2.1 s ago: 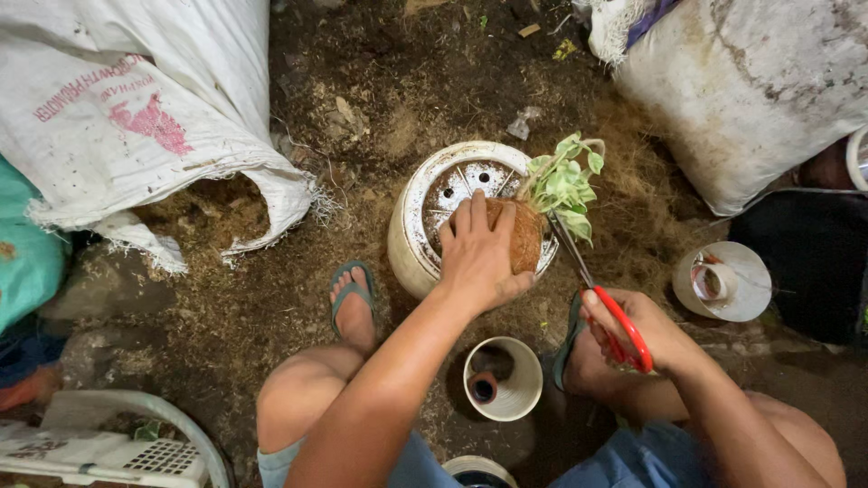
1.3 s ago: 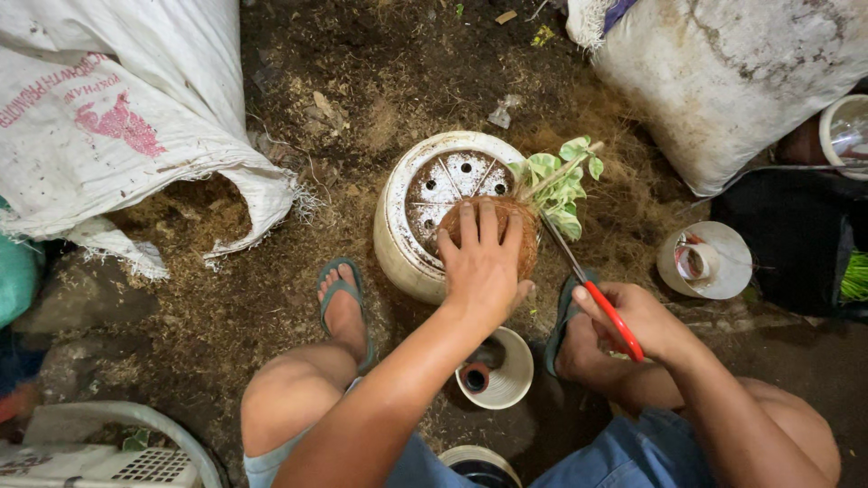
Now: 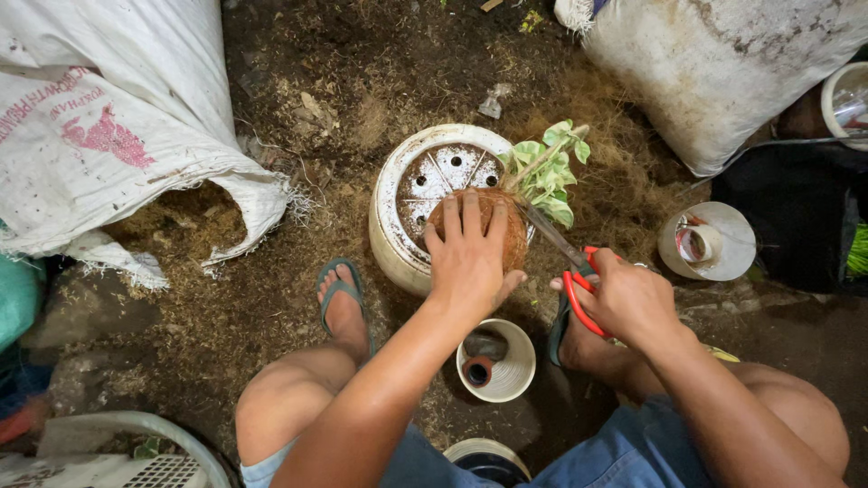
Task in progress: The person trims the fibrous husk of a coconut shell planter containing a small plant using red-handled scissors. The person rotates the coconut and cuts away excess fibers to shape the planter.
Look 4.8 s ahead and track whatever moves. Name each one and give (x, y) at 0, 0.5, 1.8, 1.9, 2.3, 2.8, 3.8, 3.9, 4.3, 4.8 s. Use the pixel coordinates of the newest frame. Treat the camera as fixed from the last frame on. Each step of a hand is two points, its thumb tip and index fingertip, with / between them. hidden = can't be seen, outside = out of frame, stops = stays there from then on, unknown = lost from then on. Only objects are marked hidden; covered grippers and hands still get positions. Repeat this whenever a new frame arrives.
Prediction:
coconut fiber ball planter with plant: (483, 229) (482, 228) (480, 228) (480, 228) (482, 227) (483, 227) (479, 229) (472, 235) (461, 239) (453, 238)
red-handled scissors: (578, 263) (577, 261) (565, 260) (566, 262) (567, 264) (559, 257) (580, 264) (559, 261) (518, 233) (510, 229)
left hand: (518, 277)/(495, 201) (519, 277)/(496, 200) (518, 281)/(503, 207) (518, 282)/(502, 208) (519, 283)/(502, 206) (518, 284)/(503, 207) (493, 271)/(454, 196) (490, 254)/(445, 201) (466, 201)/(441, 174) (454, 206)/(460, 168)
right hand: (561, 287)/(601, 265) (562, 282)/(600, 266) (551, 274)/(580, 293) (550, 274)/(572, 289) (558, 269)/(571, 304) (550, 265)/(570, 301) (546, 267)/(552, 276) (522, 267)/(529, 279) (476, 241)/(502, 247) (460, 247)/(499, 246)

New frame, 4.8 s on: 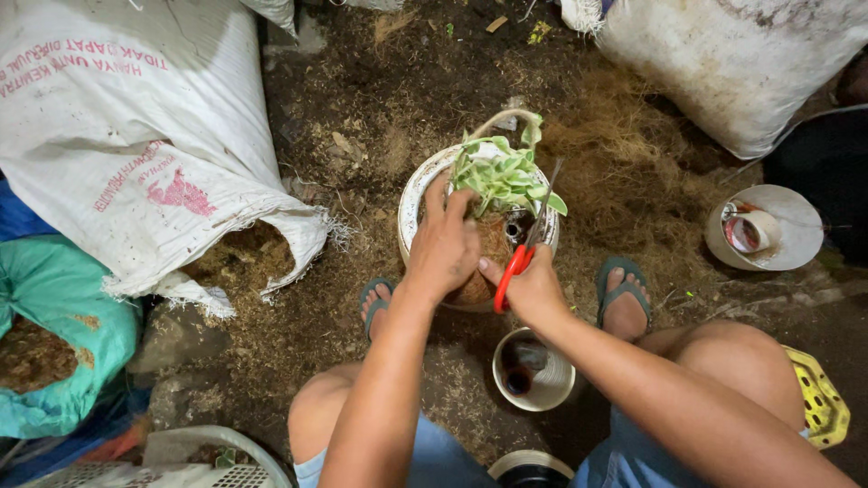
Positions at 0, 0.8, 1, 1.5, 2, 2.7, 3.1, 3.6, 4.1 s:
red-handled scissors: (530, 241) (526, 242) (527, 242) (522, 242) (522, 245) (520, 243) (517, 244) (524, 239) (514, 277)
left hand: (470, 225)/(471, 190) (386, 208)/(387, 208) (399, 201)/(344, 183) (407, 202)/(410, 203) (491, 218)/(480, 197) (434, 208)/(426, 197) (462, 201)/(468, 186) (418, 203)/(422, 194) (436, 202)/(440, 191)
right hand: (482, 262)/(522, 258) (482, 264)/(522, 260) (483, 265)/(522, 258) (480, 266)/(521, 255) (480, 270)/(520, 246) (477, 267)/(517, 254) (473, 272)/(515, 257) (485, 262)/(524, 251) (505, 302)/(525, 305)

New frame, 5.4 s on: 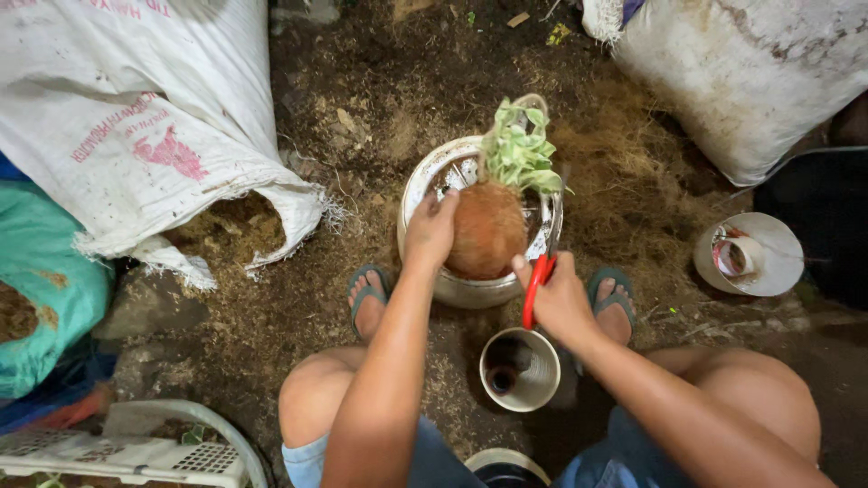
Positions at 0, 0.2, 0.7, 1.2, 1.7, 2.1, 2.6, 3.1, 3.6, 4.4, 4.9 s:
coconut fiber ball planter with plant: (484, 230) (489, 225) (526, 199) (494, 226) (499, 220) (502, 220) (506, 220) (504, 219) (502, 218) (486, 240) (485, 239)
red-handled scissors: (545, 258) (557, 241) (626, 210) (585, 224) (634, 258) (613, 283) (605, 279) (597, 286) (592, 279) (597, 285) (598, 284)
left hand: (453, 192)/(433, 192) (484, 204)/(452, 190) (451, 196)/(487, 174) (483, 210)/(456, 187) (537, 240)/(498, 185) (538, 244)/(507, 185) (540, 245)/(512, 187) (540, 242)/(512, 184) (532, 240)/(508, 181) (520, 237)/(509, 202) (517, 239)/(522, 216)
right hand: (519, 262)/(546, 271) (527, 241)/(533, 258) (603, 196)/(561, 186) (539, 232)/(548, 217) (611, 258)/(613, 277) (617, 287)/(610, 324) (606, 286)/(609, 325) (577, 304)/(613, 304) (574, 298)/(613, 287) (588, 315)/(626, 287) (587, 315)/(628, 294)

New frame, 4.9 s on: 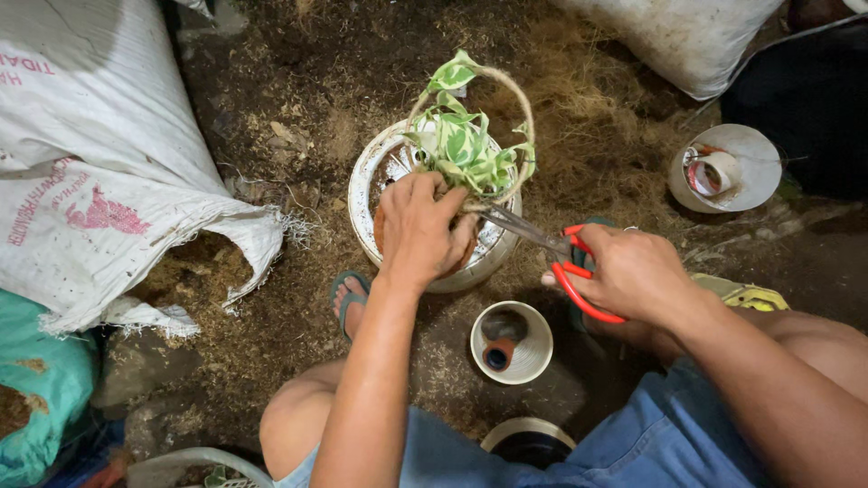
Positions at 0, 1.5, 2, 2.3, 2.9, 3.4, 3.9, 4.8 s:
coconut fiber ball planter with plant: (431, 226) (438, 234) (438, 232) (441, 225) (445, 220) stops
red-handled scissors: (557, 247) (555, 249) (530, 227) (530, 217) (536, 218) (540, 217) (545, 223) (559, 219)
left hand: (464, 219)/(463, 195) (452, 195)/(449, 188) (453, 195)/(450, 189) (446, 201)/(419, 161) (477, 222)/(445, 175) (477, 223)/(438, 171) (487, 230)/(445, 179) (493, 231)/(447, 181)
right hand: (550, 281)/(590, 250) (548, 284)/(580, 245) (528, 261)/(558, 213) (526, 247)/(553, 204) (525, 246)/(548, 203) (534, 244)/(560, 216) (534, 257)/(566, 218) (560, 232)/(567, 251)

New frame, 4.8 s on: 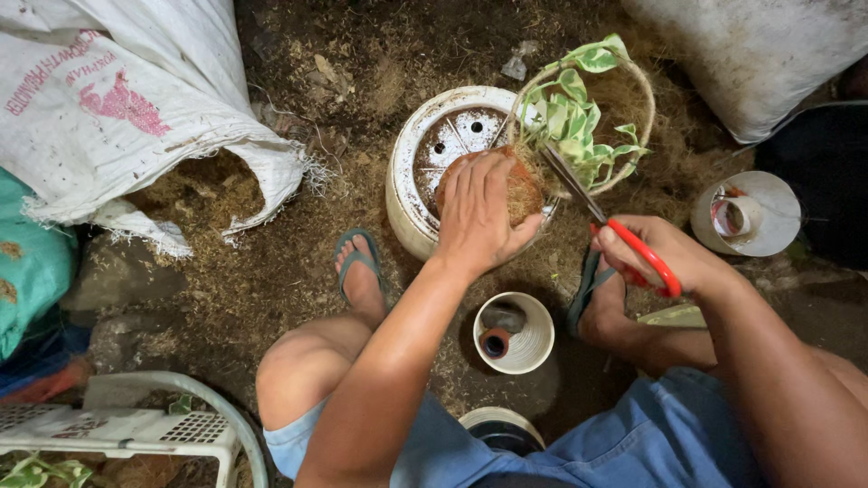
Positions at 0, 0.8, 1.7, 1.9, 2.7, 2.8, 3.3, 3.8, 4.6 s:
coconut fiber ball planter with plant: (494, 194) (495, 194) (496, 193) (495, 194) (490, 202) (490, 206) (487, 200) (474, 194) (485, 199)
red-handled scissors: (602, 221) (601, 227) (584, 224) (585, 224) (606, 238) (607, 249) (660, 152) (639, 155) (623, 200)
left hand: (536, 219)/(504, 157) (543, 222)/(514, 168) (546, 223)/(525, 173) (545, 224)/(524, 173) (520, 208)/(491, 138) (535, 202)/(487, 130) (531, 195)/(497, 128) (547, 195)/(530, 145) (500, 148)/(500, 140)
right hand: (603, 235)/(600, 255) (596, 247)/(609, 262) (563, 248)/(611, 244) (566, 248)/(613, 246) (606, 261)/(612, 280) (603, 269)/(612, 285) (589, 179)/(613, 168) (567, 180)/(598, 168) (598, 220)/(613, 213)

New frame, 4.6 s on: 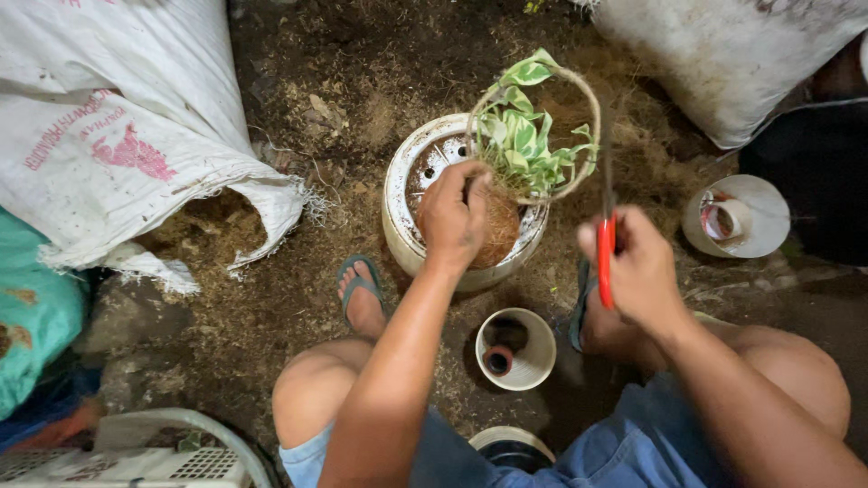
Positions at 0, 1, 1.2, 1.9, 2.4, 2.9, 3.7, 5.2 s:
red-handled scissors: (606, 217) (545, 249) (542, 250) (550, 255) (536, 252) (576, 269) (571, 252) (562, 252)
left hand: (485, 177)/(485, 169) (476, 166)/(472, 161) (477, 166)/(472, 161) (431, 163)/(423, 157) (472, 185)/(435, 153) (509, 207)/(481, 163) (510, 209)/(479, 167) unknown
right hand: (584, 238)/(599, 230) (566, 239)/(539, 290) (565, 237)/(536, 294) (533, 274)/(552, 281) (522, 277)/(549, 279) (559, 290)/(598, 286) (552, 277)/(596, 258) (546, 273)/(581, 264)

